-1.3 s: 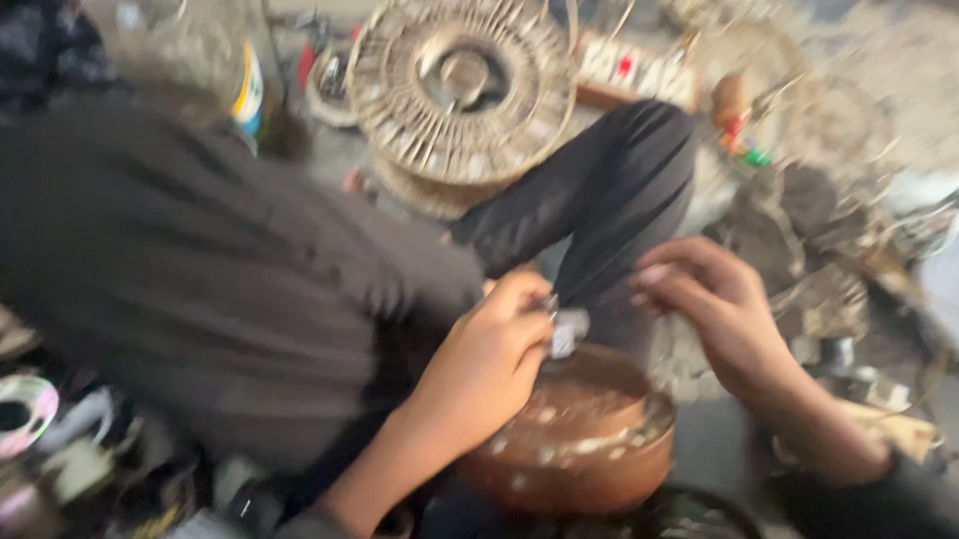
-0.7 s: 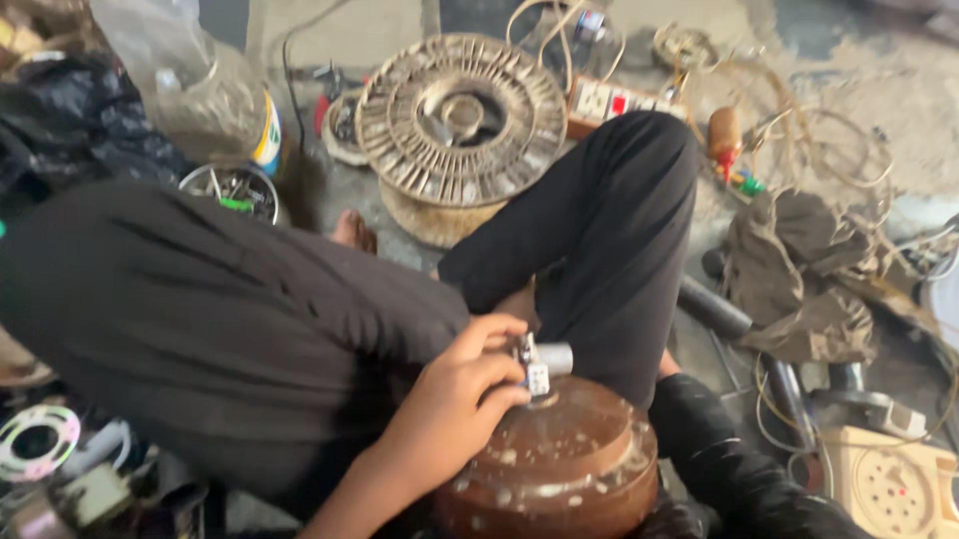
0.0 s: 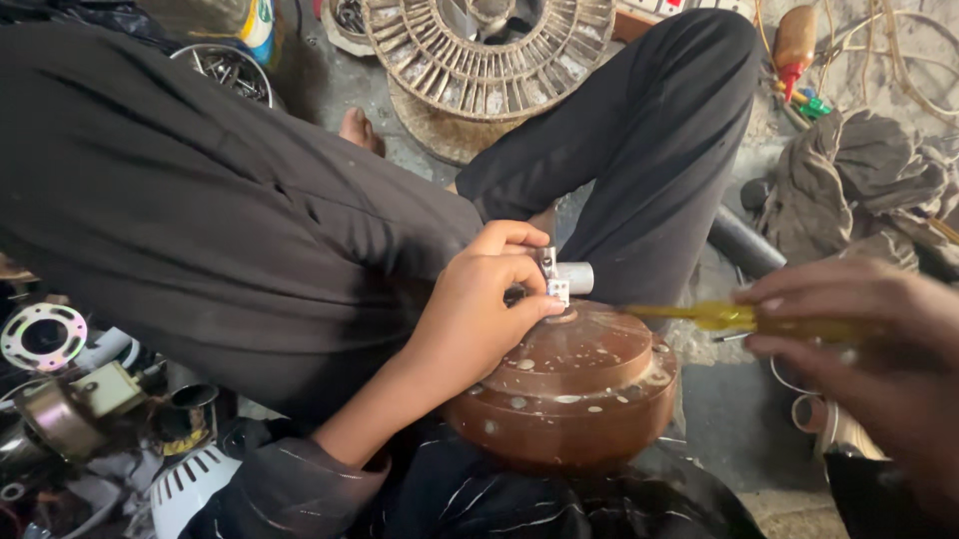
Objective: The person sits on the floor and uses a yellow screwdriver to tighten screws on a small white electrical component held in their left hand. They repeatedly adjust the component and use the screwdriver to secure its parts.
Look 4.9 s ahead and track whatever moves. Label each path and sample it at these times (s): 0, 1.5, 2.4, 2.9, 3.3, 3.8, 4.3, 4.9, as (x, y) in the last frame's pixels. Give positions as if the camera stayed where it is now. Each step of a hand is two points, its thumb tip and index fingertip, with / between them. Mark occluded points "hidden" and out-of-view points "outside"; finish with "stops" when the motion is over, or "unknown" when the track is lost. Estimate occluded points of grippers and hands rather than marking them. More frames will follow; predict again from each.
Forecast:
yellow screwdriver: (734, 317) (652, 328) (620, 311) (672, 337) (631, 332) (621, 324) (598, 321) (589, 316)
left hand: (561, 306)/(540, 300) (562, 305)/(543, 299) (546, 306)/(538, 301) (551, 304)/(538, 303) (553, 303)/(537, 302) (551, 307)/(538, 301) (544, 300)/(537, 300) (542, 300)/(534, 304)
right hand: (769, 342)/(787, 299) (650, 352)/(693, 327) (622, 343)/(636, 303) (671, 362)/(712, 325) (653, 366)/(679, 345) (628, 354)/(638, 305) (620, 356)/(612, 314) (647, 373)/(613, 322)

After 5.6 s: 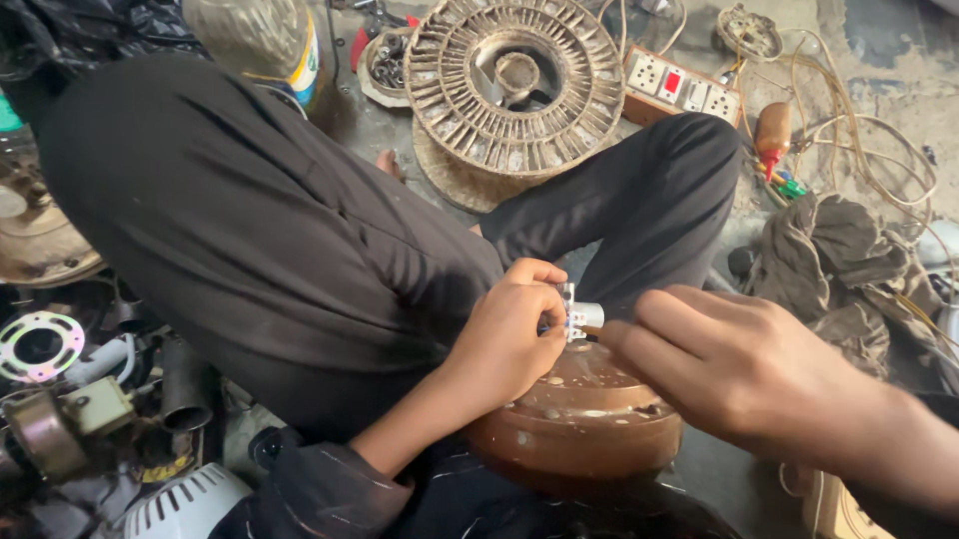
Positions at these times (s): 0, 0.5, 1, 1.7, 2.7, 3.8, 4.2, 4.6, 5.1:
yellow screwdriver: (612, 340) (618, 340) (625, 340) (609, 333) (612, 343) (627, 345) (709, 314) (743, 295) (627, 302)
left hand: (561, 331)/(551, 333) (564, 331)/(554, 332) (559, 334)/(551, 335) (562, 334)/(548, 329) (565, 290)/(576, 280) (567, 292)/(577, 281) (561, 292)/(577, 281) (563, 300)/(571, 290) (558, 297)/(535, 280)
right hand: (648, 383)/(625, 339) (640, 374)/(625, 341) (640, 380)/(627, 351) (641, 376)/(629, 335) (629, 362)/(622, 338) (644, 370)/(645, 350) (702, 306)/(759, 262) (776, 271)/(763, 267) (612, 316)/(599, 309)

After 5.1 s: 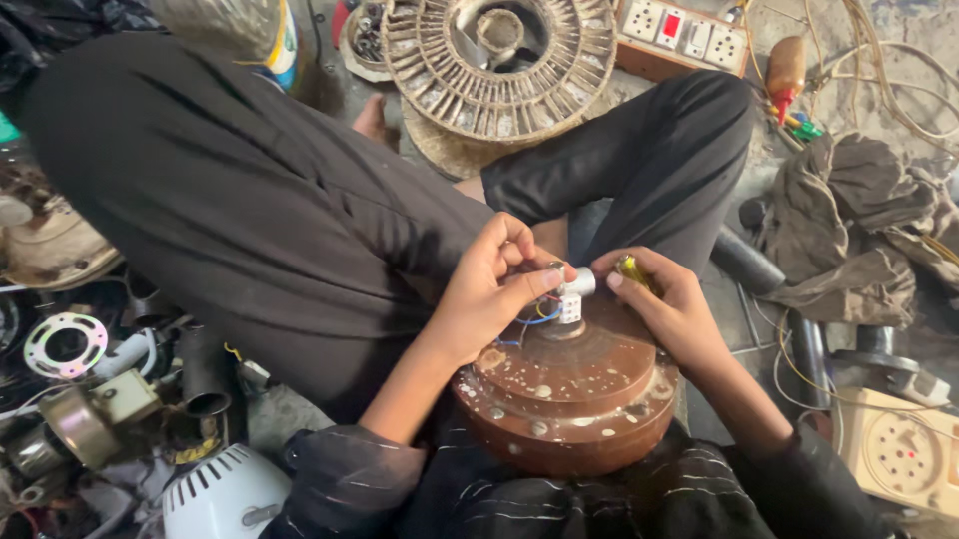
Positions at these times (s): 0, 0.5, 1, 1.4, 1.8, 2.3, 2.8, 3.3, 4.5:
yellow screwdriver: (631, 269) (608, 286) (657, 281) (604, 377) (597, 369) (597, 365) (705, 327) (691, 331) (695, 327)
left hand: (554, 274)/(529, 256) (550, 273)/(556, 257) (517, 361)/(532, 337) (534, 349)/(532, 332) (542, 353)/(551, 321) (541, 342)/(541, 321) (528, 346)/(522, 335) (539, 329)/(528, 318) (544, 330)/(540, 321)
right hand: (615, 285)/(602, 278) (597, 300)/(580, 288) (623, 285)/(622, 272) (579, 364)/(558, 335) (575, 335)/(569, 311) (580, 340)/(567, 308) (657, 294)/(650, 275) (642, 300)/(635, 285) (650, 297)/(639, 285)

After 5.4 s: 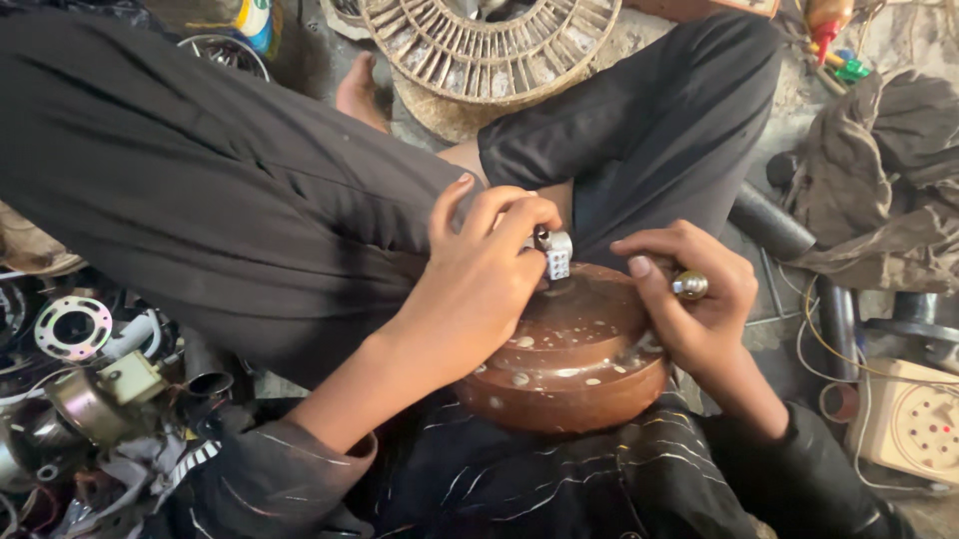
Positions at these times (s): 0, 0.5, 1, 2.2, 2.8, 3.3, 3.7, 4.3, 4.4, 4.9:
yellow screwdriver: (689, 284) (704, 266) (697, 260) (759, 236) (677, 291) (648, 286) (627, 279) (630, 281) (617, 281) (558, 293)
brown ceiling fan motor: (563, 352) (583, 340) (586, 332) (556, 348) (562, 344) stops
white terminal block with capacitor: (559, 260) (575, 249) (578, 244) (552, 254) (564, 246) stops
left hand: (529, 282)/(541, 266) (559, 287)/(550, 263) (546, 281)/(542, 265) (526, 228)/(512, 215) (560, 214)/(569, 229) stops
right hand: (639, 256)/(629, 245) (653, 245)/(639, 234) (647, 239)/(634, 229) (724, 215)/(797, 161) (654, 299)/(733, 278) (649, 305)/(673, 262) (644, 299)/(627, 265) (643, 330)/(633, 271) (635, 330)/(625, 268) (650, 344)/(624, 290)

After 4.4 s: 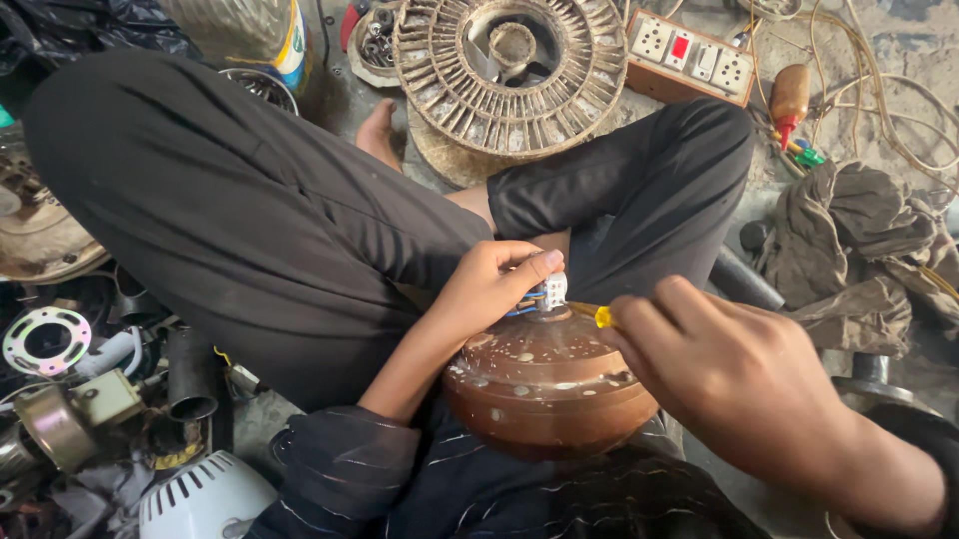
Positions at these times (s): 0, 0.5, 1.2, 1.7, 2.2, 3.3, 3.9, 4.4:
yellow screwdriver: (605, 317) (553, 327) (493, 338) (494, 340) (450, 379) (636, 327) (638, 331) (626, 344)
brown ceiling fan motor: (551, 383) (550, 381) (553, 379) (560, 382) (611, 338) (541, 382) stops
left hand: (555, 260)/(558, 275) (556, 261)/(558, 275) (554, 249)/(561, 269) (557, 251)/(562, 274) (564, 249)/(570, 273) (580, 267)/(566, 301) (581, 259)/(562, 297) (586, 261)/(561, 299)
right hand: (621, 362)/(613, 306) (635, 374)/(614, 323) (611, 377)/(606, 308) (574, 325)/(567, 291) (473, 404)/(474, 357) (646, 344)/(679, 316) (647, 344)/(671, 324) (621, 374)/(628, 322)

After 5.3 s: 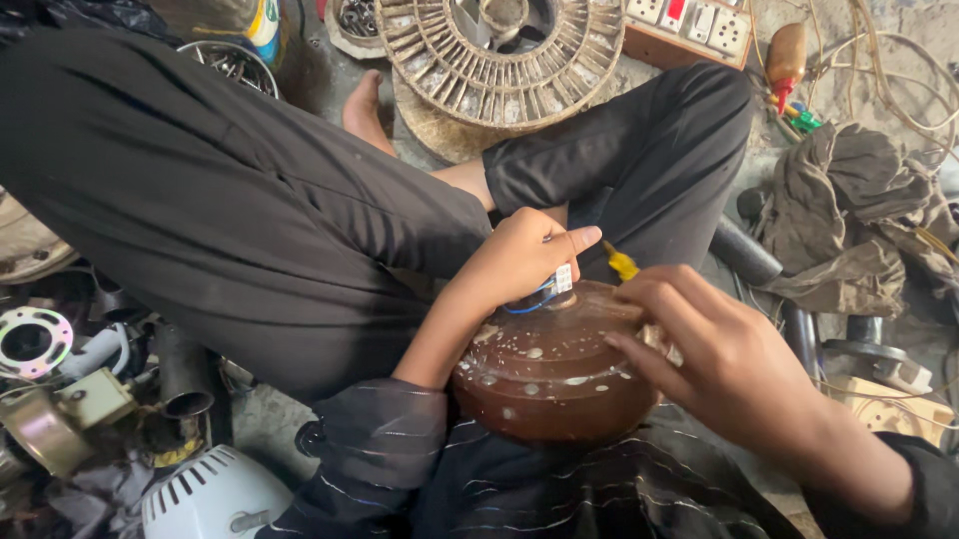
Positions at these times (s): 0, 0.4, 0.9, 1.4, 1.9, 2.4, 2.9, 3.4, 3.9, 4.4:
yellow screwdriver: (623, 268) (673, 298) (732, 333) (732, 333) (732, 333) (734, 331) (735, 330) (711, 308) (668, 326) (666, 327)
left hand: (595, 235)/(569, 278) (595, 237)/(564, 270) (593, 234)/(554, 262) (586, 226)/(550, 270) (587, 217)/(554, 271) (569, 202)/(565, 273) (580, 245)/(564, 288) (591, 244)/(580, 290) stops
right hand: (616, 346)/(619, 296) (583, 293)/(589, 281) (577, 288)/(594, 287) (571, 295)/(586, 290) (575, 290)/(590, 289) (626, 287)/(641, 282) (726, 324)/(742, 334) (704, 321)/(753, 290) (674, 352)/(704, 341) (674, 354)/(700, 348)

